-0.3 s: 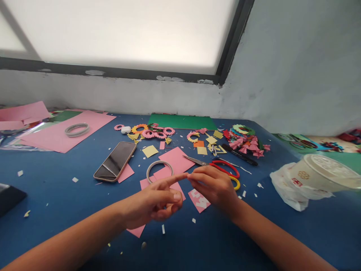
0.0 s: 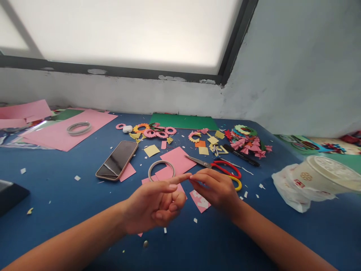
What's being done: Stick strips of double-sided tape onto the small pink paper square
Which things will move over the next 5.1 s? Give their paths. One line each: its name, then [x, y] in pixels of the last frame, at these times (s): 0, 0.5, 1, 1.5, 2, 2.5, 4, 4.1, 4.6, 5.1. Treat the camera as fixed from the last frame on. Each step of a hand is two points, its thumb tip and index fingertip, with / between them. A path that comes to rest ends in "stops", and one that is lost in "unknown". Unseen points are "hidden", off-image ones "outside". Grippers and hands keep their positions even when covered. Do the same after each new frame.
small strip of double-sided tape: [190, 176] [189, 179] [199, 190] [200, 189] [199, 191] [198, 191] hidden hidden hidden hidden
left hand: [179, 187]/[195, 177] [175, 182]/[195, 180] [196, 224]/[205, 207] [199, 229]/[204, 205] [199, 228]/[204, 204] [199, 228]/[203, 205] [199, 229]/[207, 205] stops
right hand: [194, 182]/[189, 180] [194, 182]/[189, 182] [206, 188]/[202, 193] [206, 187]/[201, 194] [205, 187]/[202, 193] stops

